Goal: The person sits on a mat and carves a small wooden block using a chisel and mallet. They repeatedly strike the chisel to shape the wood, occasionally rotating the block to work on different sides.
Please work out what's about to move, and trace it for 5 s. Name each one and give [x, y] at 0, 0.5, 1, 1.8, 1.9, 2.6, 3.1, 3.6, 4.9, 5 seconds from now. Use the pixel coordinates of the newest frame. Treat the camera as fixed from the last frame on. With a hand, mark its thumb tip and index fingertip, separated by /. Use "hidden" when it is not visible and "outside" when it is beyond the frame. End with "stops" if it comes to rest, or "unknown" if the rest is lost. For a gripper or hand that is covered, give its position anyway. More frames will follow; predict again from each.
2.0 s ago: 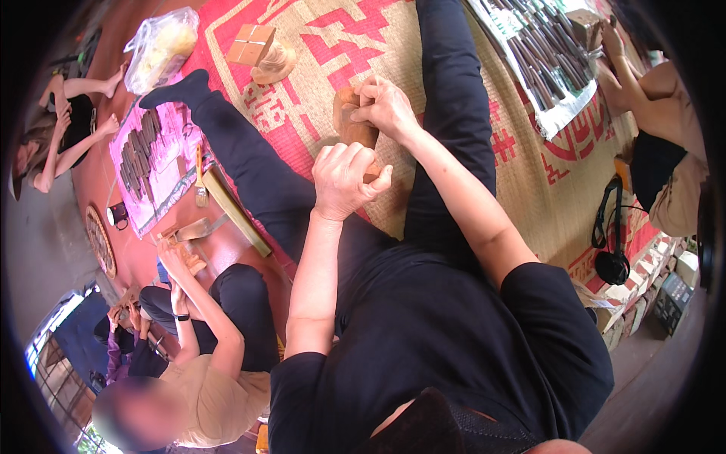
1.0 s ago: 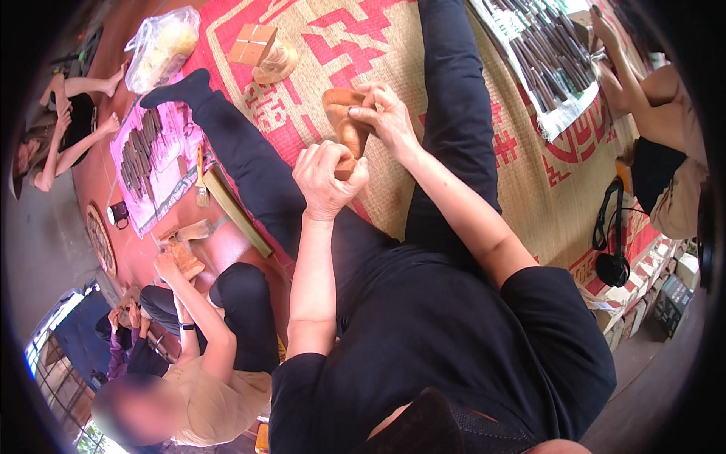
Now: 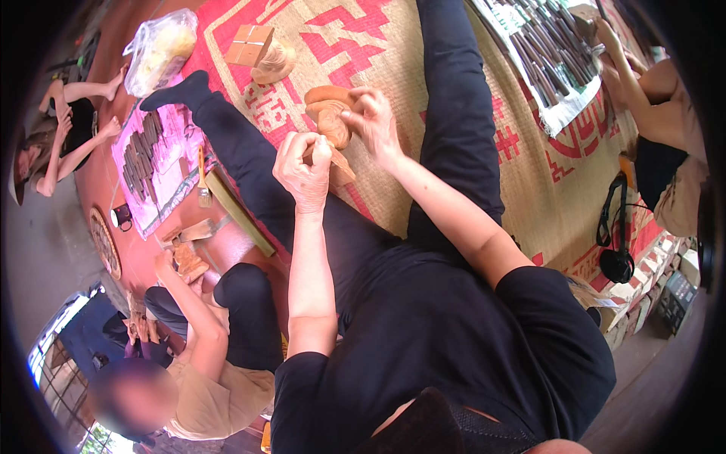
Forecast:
carved wooden figurine with round base: [331, 132] [325, 129] [325, 126] [327, 127] [325, 125] [325, 127] [329, 123] [332, 112] [336, 113] [337, 113]
left hand: [319, 137]/[316, 141] [305, 130]/[304, 137] [307, 128]/[306, 135] [311, 126]/[310, 133] [310, 122]/[310, 130] [304, 134]/[307, 138] [310, 122]/[307, 132] [300, 110]/[300, 120] [301, 96]/[303, 109] [302, 98]/[303, 111]
right hand: [341, 116]/[353, 117] [336, 108]/[349, 107] [340, 109]/[353, 109] [337, 104]/[351, 104] [332, 110]/[346, 109] [337, 103]/[351, 103] [347, 97]/[356, 101] [351, 92]/[359, 98] [348, 89]/[354, 94] [347, 90]/[352, 96]

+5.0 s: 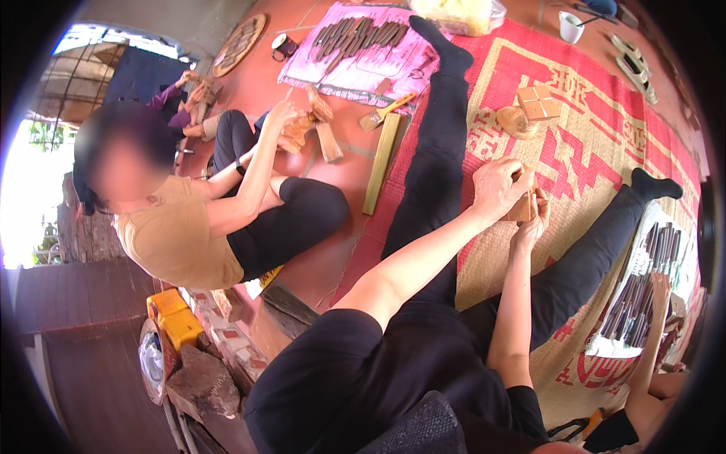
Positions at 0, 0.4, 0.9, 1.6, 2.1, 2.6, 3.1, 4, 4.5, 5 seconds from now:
carved wooden figurine with round base: [523, 201] [520, 194] [501, 186] [498, 188] [502, 192] [503, 190] [514, 194] [530, 183] [541, 200] [538, 201]
small piece of sandpaper: hidden hidden hidden hidden hidden hidden hidden [522, 254] [521, 272] [558, 260]
left hand: [530, 173]/[518, 178] [529, 174]/[520, 174] [523, 168]/[511, 172] [516, 174]/[508, 176] [524, 185]/[515, 184] [529, 190]/[521, 187] [545, 191]/[531, 188] [546, 185]/[554, 162] [562, 203]/[570, 178] [570, 157]/[570, 127]
right hand: [535, 194]/[533, 200] [533, 193]/[537, 190] [530, 191]/[532, 199] [522, 192]/[524, 201] [528, 199]/[531, 207] [524, 188]/[528, 192] [541, 192]/[544, 198] [530, 244]/[534, 242] [528, 261]/[536, 260] [564, 247]/[574, 245]

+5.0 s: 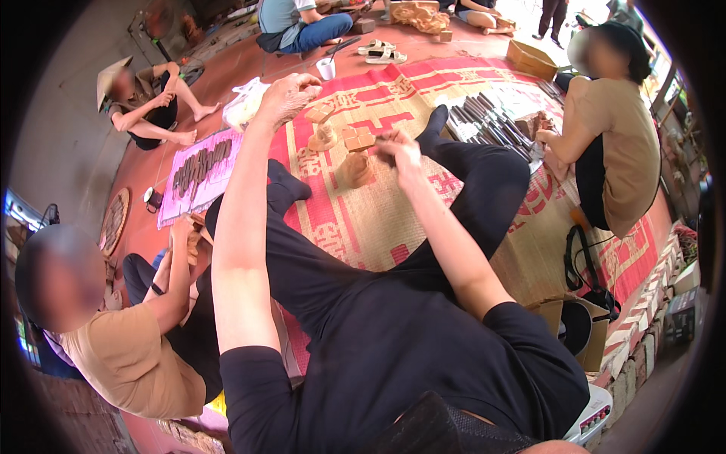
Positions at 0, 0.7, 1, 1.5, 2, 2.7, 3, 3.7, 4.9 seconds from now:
small piece of sandpaper: [385, 153] [399, 147] [407, 148] [391, 152] [384, 155] [394, 164] [392, 171] [386, 169] [384, 185]
left hand: [321, 92]/[317, 88] [403, 212]/[393, 212] [382, 245]/[380, 243] [375, 254]/[372, 253] [340, 107]/[337, 104] [306, 137]/[305, 122] [330, 151]/[341, 119] [386, 188]/[407, 166] [352, 173]/[366, 148]
right hand: [378, 143]/[383, 138] [393, 136]/[399, 134] [400, 140]/[405, 138] [385, 148]/[388, 146] [379, 148]/[378, 148] [389, 154]/[390, 155] [388, 164]/[389, 166] [381, 166]/[383, 164] [378, 183]/[379, 179]

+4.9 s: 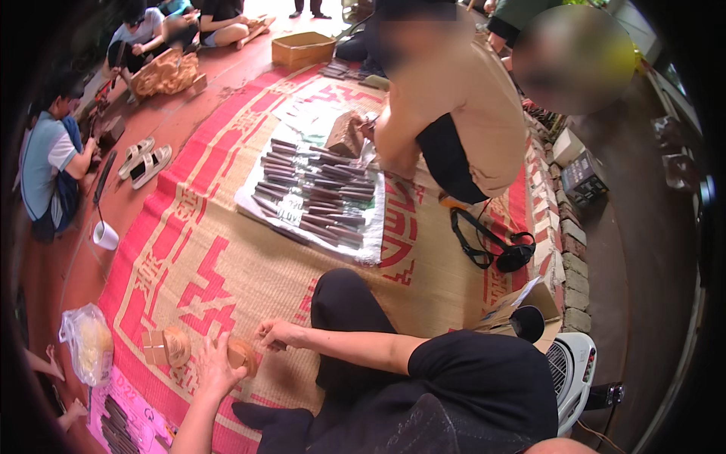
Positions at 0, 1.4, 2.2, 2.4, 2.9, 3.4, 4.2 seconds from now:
carved wooden figurine with round base: [234, 356] [229, 346] [230, 346] [229, 352] [223, 366] [221, 375] [220, 374]
small piece of sandpaper: [265, 338] [274, 329] [274, 332] [274, 334] [271, 320] [230, 333] [222, 357]
left hand: [241, 373]/[224, 334] [231, 346]/[207, 319] [235, 347]/[209, 317] [234, 348]/[207, 319] [242, 378]/[200, 353] [250, 409]/[216, 389] [248, 405]/[215, 385]
right hand: [260, 342]/[256, 336] [265, 326]/[263, 329] [266, 331]/[266, 334] [271, 337]/[265, 334] [264, 314]/[263, 317] [223, 332]/[228, 329] [221, 359]/[225, 352]

